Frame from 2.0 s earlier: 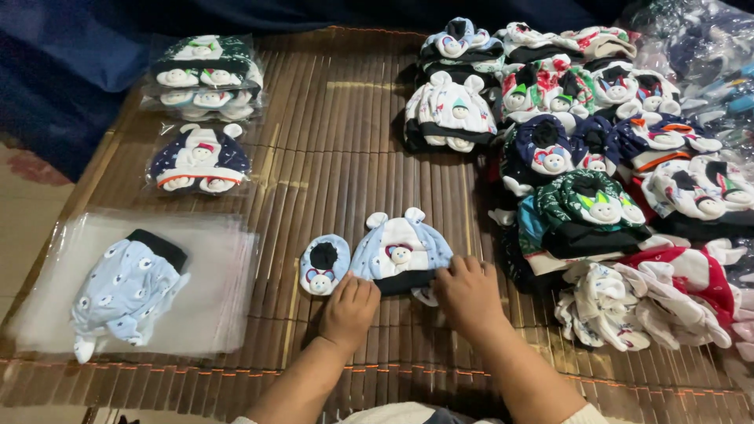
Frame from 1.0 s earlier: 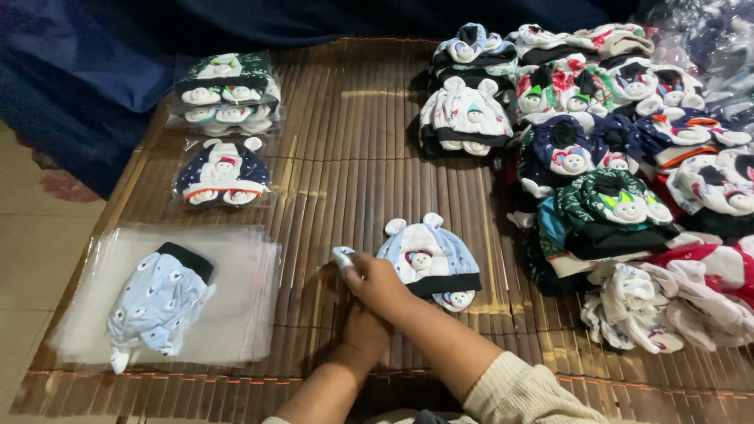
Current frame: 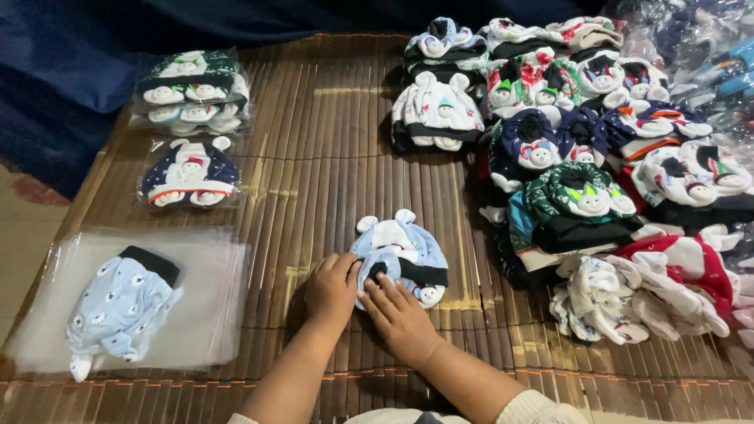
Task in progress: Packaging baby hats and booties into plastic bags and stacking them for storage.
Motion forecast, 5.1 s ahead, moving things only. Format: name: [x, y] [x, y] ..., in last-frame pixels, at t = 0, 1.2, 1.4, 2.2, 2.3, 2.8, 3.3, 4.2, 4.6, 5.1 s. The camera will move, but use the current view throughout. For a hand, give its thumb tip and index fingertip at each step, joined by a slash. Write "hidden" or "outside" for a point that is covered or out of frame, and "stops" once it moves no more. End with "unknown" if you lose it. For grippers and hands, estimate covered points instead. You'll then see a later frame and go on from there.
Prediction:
light blue baby bootie: [378, 276] [371, 299] [372, 299] [373, 298] [373, 299] [367, 299] [366, 299] [369, 302] [371, 301] [375, 301]
light blue baby bootie: [429, 294] [429, 294] [429, 294] [420, 295] [420, 297] [420, 297] [414, 297] stops
left hand: [356, 267]/[356, 262] [358, 283]/[361, 277] [354, 287]/[358, 279] [351, 294]/[339, 274] [346, 294]/[343, 270] [339, 289]/[344, 267] [342, 290]/[348, 274] [352, 288]/[352, 279] [387, 267]/[379, 254] [381, 258]/[376, 236]
right hand: [371, 316]/[360, 291] [371, 322]/[380, 303] [391, 313]/[380, 302] [441, 294]/[441, 281] [442, 296]/[441, 280] [447, 294]/[447, 282] [429, 299]/[434, 292] [431, 289]/[430, 279] [400, 276]/[394, 256] [400, 260]/[395, 238]

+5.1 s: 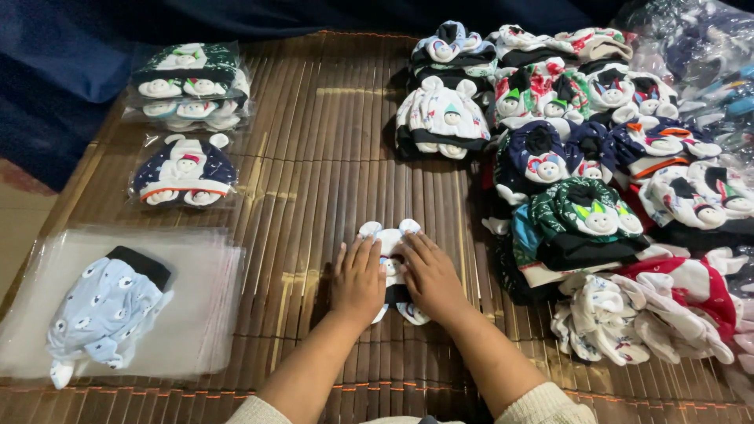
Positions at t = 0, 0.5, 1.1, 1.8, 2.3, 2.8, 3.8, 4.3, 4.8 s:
clear plastic bag: hidden hidden hidden hidden hidden [155, 305] [168, 296] [277, 276] [284, 317]
light blue bear-print baby hat with black band: [111, 309] [111, 309] [111, 309] [111, 309] [111, 309] [111, 309] [102, 310] [88, 310] [86, 297]
left hand: [384, 264]/[379, 242] [388, 273]/[374, 235] [341, 283]/[325, 277] [328, 289]/[319, 289] [207, 330]/[196, 303] [200, 329]/[195, 307] [229, 344]/[170, 299] [213, 338]/[165, 295] [190, 349]/[150, 298]
right hand: [403, 268]/[399, 244] [393, 276]/[403, 236] [439, 280]/[452, 284] [440, 286]/[451, 281] [435, 270]/[438, 270] [256, 346]/[243, 305] [254, 264]/[235, 266] [356, 248]/[336, 250] [370, 332]/[352, 325]

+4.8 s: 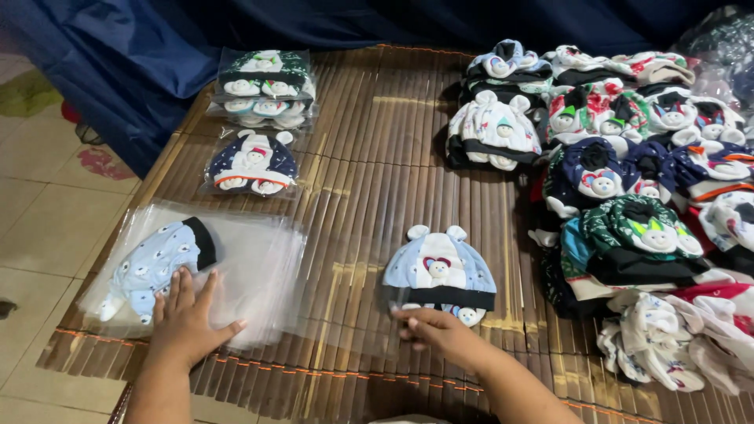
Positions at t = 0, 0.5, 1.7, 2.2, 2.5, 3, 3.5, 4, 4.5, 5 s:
light blue baby hat with white ears and face decoration: [438, 270] [438, 270] [480, 271] [460, 264] [460, 262] [461, 265] [473, 259] [509, 260] [514, 293] [480, 313]
light blue baby bootie: [408, 309] [408, 309] [466, 319] [460, 319] hidden hidden hidden hidden hidden hidden
light blue baby bootie: [467, 313] [467, 313] [517, 311] hidden hidden hidden hidden hidden hidden hidden
clear plastic bag: [333, 300] [326, 297] [356, 278] [356, 273] [357, 272] [359, 272] [368, 273] [375, 253] [376, 247] [386, 249]
left hand: [241, 324]/[212, 273] [298, 306]/[295, 272] [409, 309]/[400, 271] [407, 309]/[399, 271] [405, 306]/[399, 271] [405, 308]/[398, 269] [432, 326]/[411, 282] [413, 309]/[409, 296] [402, 286]/[403, 281] [408, 293]/[412, 286]
right hand: [413, 323]/[396, 316] [478, 280]/[500, 287] [495, 273]/[520, 264] [493, 261]/[493, 256] [449, 294]/[448, 268] [445, 319]/[430, 290] [466, 310]/[456, 289] [513, 311]/[504, 279] [537, 336]/[520, 312] [509, 345]/[484, 326]

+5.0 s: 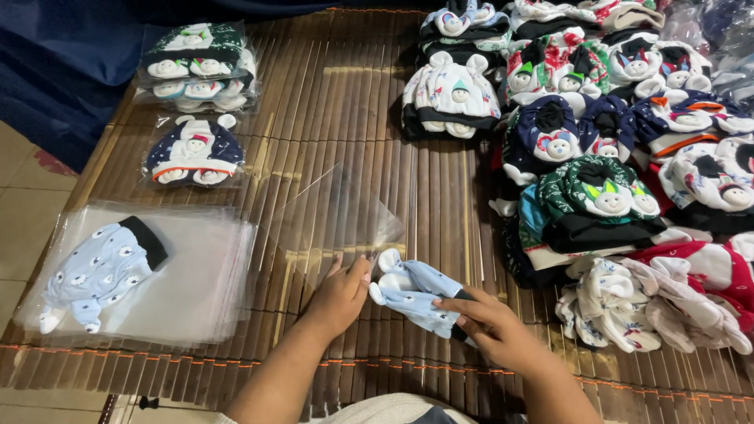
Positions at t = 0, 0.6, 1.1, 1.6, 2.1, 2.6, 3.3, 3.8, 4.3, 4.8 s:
light blue baby hat with white ears and face decoration: [423, 296] [426, 297] [423, 293] [409, 282] [403, 263] [405, 256] [387, 235] [385, 242] [390, 244] [393, 247]
clear plastic bag: [337, 236] [342, 239] [346, 241] [365, 246] [381, 249] [389, 250] [386, 251] [391, 259] [394, 263] [397, 263]
left hand: [364, 279]/[367, 272] [389, 304]/[372, 280] [385, 294]/[394, 259] [408, 297]/[419, 264] [427, 317]/[445, 282] [432, 322]/[448, 284] [442, 338]/[459, 299] [434, 330]/[450, 293] [438, 336]/[463, 305] [435, 336]/[459, 307]
right hand: [463, 322]/[437, 306] [463, 320]/[437, 300] [455, 320]/[433, 298] [437, 319]/[418, 298] [427, 316]/[427, 290] [444, 322]/[441, 294] [399, 292]/[395, 262] [408, 310]/[406, 275] [408, 320]/[400, 291] [394, 301]/[380, 273]

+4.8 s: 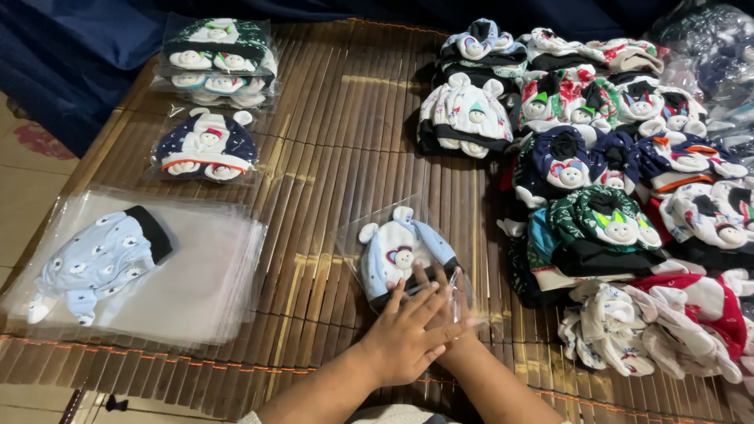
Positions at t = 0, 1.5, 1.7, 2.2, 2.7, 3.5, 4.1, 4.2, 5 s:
light blue baby hat with white ears and face decoration: [404, 254] [383, 243] [385, 243] [386, 242] [403, 248] [410, 254] stops
light blue baby bootie: hidden hidden [425, 271] [420, 270] [433, 289] [437, 301] stops
clear plastic bag: [409, 271] [391, 260] [394, 264] [394, 268] [408, 279] [410, 286] stops
left hand: [444, 346]/[471, 319] [433, 341]/[456, 314] [423, 345]/[446, 318] [339, 283]/[326, 259] [348, 272]/[340, 247] [355, 276]/[344, 247] [358, 263]/[353, 237] [374, 256]/[375, 228] [406, 263]/[412, 226]
right hand: [400, 309]/[390, 279] [380, 297]/[377, 268] [421, 345]/[402, 299] [456, 261]/[456, 266] [462, 292]/[463, 293] [463, 282]/[460, 286] [466, 274]/[471, 270] [457, 261]/[465, 251] [412, 256]/[417, 226]

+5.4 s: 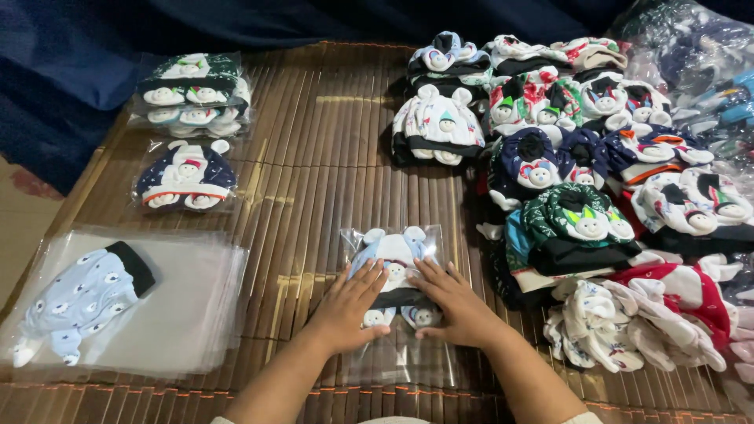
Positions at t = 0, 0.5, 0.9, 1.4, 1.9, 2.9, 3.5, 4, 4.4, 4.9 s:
left hand: [388, 329]/[387, 269] [388, 327]/[388, 274] [388, 324]/[386, 274] [391, 274]/[383, 236] [387, 275]/[376, 234] [369, 279]/[358, 251] [337, 325]/[334, 328] [337, 325]/[339, 324] stops
right hand: [416, 339]/[408, 277] [415, 333]/[407, 280] [416, 328]/[407, 280] [395, 272]/[400, 241] [391, 268]/[401, 235] [434, 270]/[443, 247] [448, 321]/[450, 333] [450, 325]/[450, 325] [450, 327]/[449, 325] [451, 314]/[451, 316]

